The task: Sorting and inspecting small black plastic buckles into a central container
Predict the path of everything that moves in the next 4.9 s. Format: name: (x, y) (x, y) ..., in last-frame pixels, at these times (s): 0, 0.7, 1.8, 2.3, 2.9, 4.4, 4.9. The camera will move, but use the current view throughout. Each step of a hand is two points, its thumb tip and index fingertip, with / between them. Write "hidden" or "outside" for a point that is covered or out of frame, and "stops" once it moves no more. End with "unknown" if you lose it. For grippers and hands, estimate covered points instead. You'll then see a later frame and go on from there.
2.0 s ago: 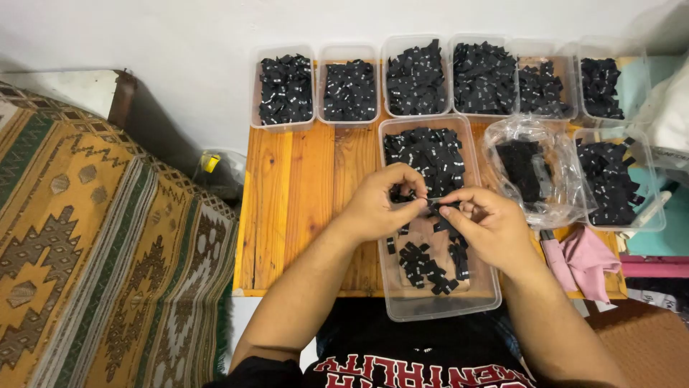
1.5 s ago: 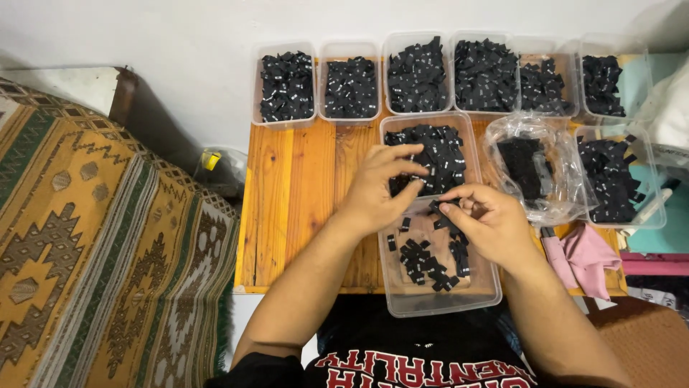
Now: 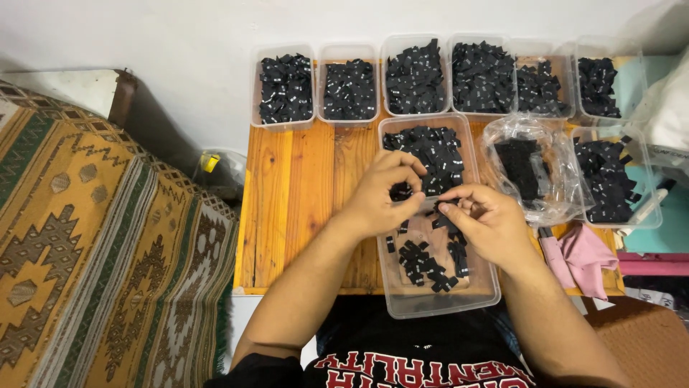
left hand: (423, 196)/(416, 195) (430, 212)/(423, 209) (433, 221)/(425, 218) (429, 218)/(421, 213) (437, 213)/(425, 208) (434, 196)/(433, 190) (429, 191)/(430, 188)

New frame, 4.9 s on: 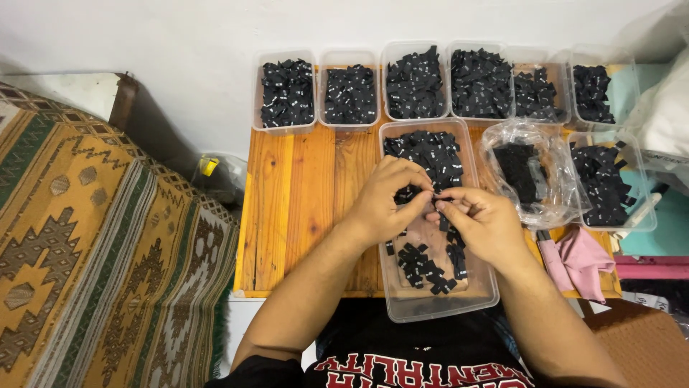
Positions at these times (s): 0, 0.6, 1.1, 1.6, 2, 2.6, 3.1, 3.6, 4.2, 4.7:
left hand: (429, 193)/(430, 191) (434, 201)/(430, 199) (424, 194)/(422, 190) (436, 205)/(432, 200) (429, 195)/(425, 195) (424, 187)/(425, 182) (432, 203)/(432, 198) (430, 198)/(428, 197) (429, 199)/(426, 197) (420, 186)/(425, 174)
right hand: (441, 207)/(439, 193) (440, 205)/(437, 194) (439, 203)/(433, 191) (443, 201)/(443, 178) (437, 204)/(436, 180) (440, 208)/(438, 176) (441, 208)/(438, 172) (445, 212)/(444, 172) (438, 211)/(437, 170) (437, 209)/(437, 170)

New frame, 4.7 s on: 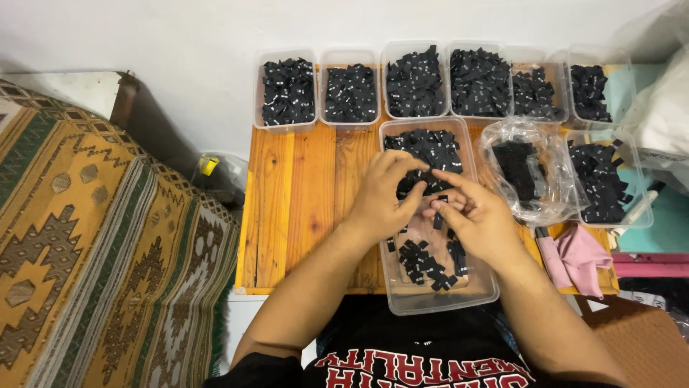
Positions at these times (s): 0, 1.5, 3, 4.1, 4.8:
left hand: (421, 183)/(426, 171) (441, 213)/(421, 211) (431, 188)/(434, 180) (432, 200)/(430, 198) (445, 206)/(433, 201)
right hand: (438, 206)/(437, 168) (455, 194)/(468, 145) (447, 209)/(469, 141) (438, 219)/(454, 150) (449, 186)/(485, 122)

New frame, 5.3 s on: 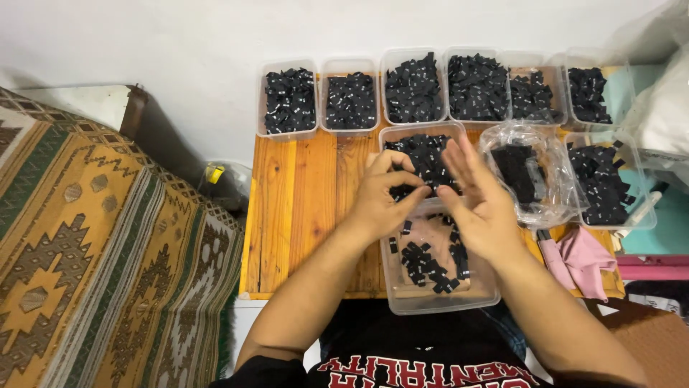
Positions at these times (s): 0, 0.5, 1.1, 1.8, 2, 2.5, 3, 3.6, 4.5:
bunch of small black pieces: (401, 192) (395, 186) (391, 180) (397, 200) (396, 200) (390, 185) (397, 196) stops
bunch of small black pieces: (420, 264) (420, 264) (413, 265) (432, 226) (433, 226) (434, 227) (433, 215) (437, 210) (452, 195)
left hand: (427, 190)/(424, 188) (418, 183)/(418, 178) (406, 174)/(412, 174) (419, 208)/(422, 202) (421, 206)/(423, 205) (409, 180)/(410, 181) (421, 197)/(416, 200) (420, 192)/(415, 192) (425, 193)/(416, 202)
right hand: (441, 190)/(465, 132) (440, 275)/(416, 244) (418, 276)/(405, 268) (436, 235)/(431, 216) (434, 234)/(430, 218) (432, 233)/(427, 222) (435, 222)/(430, 210) (441, 218)/(438, 203) (449, 199)/(451, 184)

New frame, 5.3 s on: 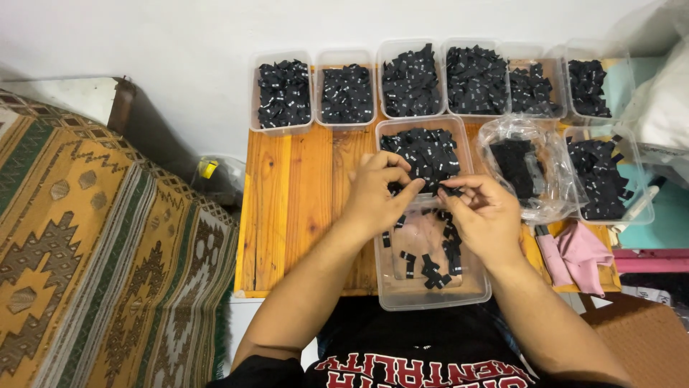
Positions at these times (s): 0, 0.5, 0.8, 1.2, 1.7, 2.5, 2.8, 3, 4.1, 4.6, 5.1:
left hand: (418, 184)/(410, 192) (431, 200)/(425, 196) (429, 201)/(425, 197) (428, 200)/(424, 197) (428, 199)/(424, 196) (429, 204)/(425, 198) (428, 202)/(424, 198) (428, 201)/(423, 199) (424, 200)/(421, 203) (423, 200)/(420, 203) (414, 188)/(411, 186)

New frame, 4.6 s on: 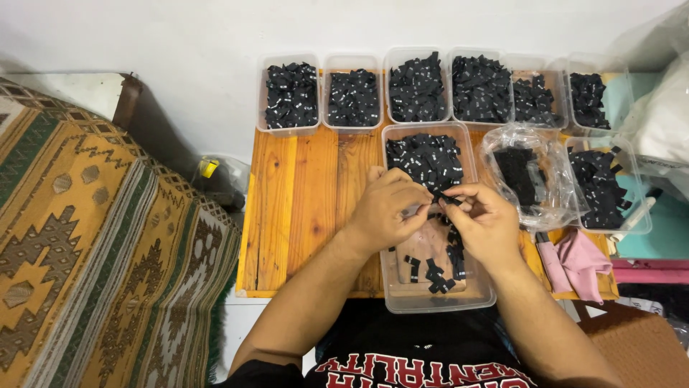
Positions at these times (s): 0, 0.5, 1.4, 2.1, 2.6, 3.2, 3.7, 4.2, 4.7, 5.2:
bunch of small black pieces: hidden (401, 192) (397, 176) (411, 197) (410, 196) (406, 191) (412, 193) (404, 188) (412, 193) (405, 186)
bunch of small black pieces: (449, 200) (457, 198) (469, 197) (457, 201) (453, 201) (456, 201) (452, 198) stops
left hand: (430, 204)/(427, 206) (421, 192)/(418, 190) (412, 174)/(413, 169) (443, 211)/(438, 208) (442, 212)/(435, 206) (428, 196)/(425, 193) (442, 200)/(441, 193) (430, 186)/(430, 181) (439, 197)/(437, 195) (431, 181)/(436, 172)

